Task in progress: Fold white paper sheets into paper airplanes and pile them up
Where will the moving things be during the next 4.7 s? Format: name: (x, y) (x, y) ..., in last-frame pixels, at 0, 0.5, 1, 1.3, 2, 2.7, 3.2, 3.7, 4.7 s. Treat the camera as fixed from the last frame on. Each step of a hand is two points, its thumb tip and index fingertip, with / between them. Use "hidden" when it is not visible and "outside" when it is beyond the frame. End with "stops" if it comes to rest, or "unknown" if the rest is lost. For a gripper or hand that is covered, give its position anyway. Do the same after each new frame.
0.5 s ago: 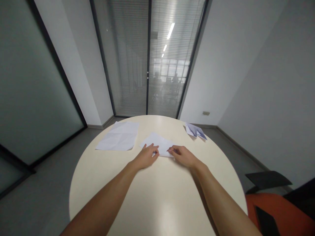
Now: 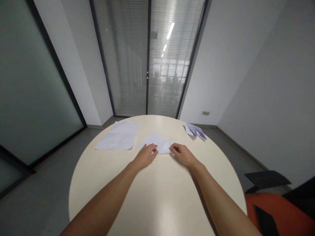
left hand: (157, 151)/(157, 153) (157, 152)/(159, 148) (158, 152)/(161, 151) (160, 155)/(162, 152) (162, 158)/(164, 153) (163, 161)/(165, 153) (160, 160)/(166, 154) (162, 162)/(165, 154) (166, 166)/(167, 155)
right hand: (170, 148)/(171, 152) (171, 147)/(168, 144) (171, 148)/(169, 145) (168, 149)/(165, 147) (167, 153)/(167, 144) (171, 149)/(170, 146) (164, 161)/(166, 146) (169, 153)/(170, 145) (169, 153)/(165, 151)

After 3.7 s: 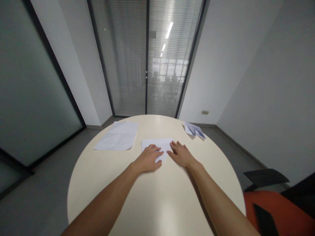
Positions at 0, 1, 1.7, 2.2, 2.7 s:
left hand: (160, 161)/(164, 153) (165, 166)/(166, 155) (164, 160)/(163, 161) (160, 150)/(157, 155) (157, 147)/(156, 150)
right hand: (168, 152)/(169, 144) (168, 152)/(164, 150) (171, 152)/(166, 152) (168, 152)/(165, 153) (165, 154)/(168, 157)

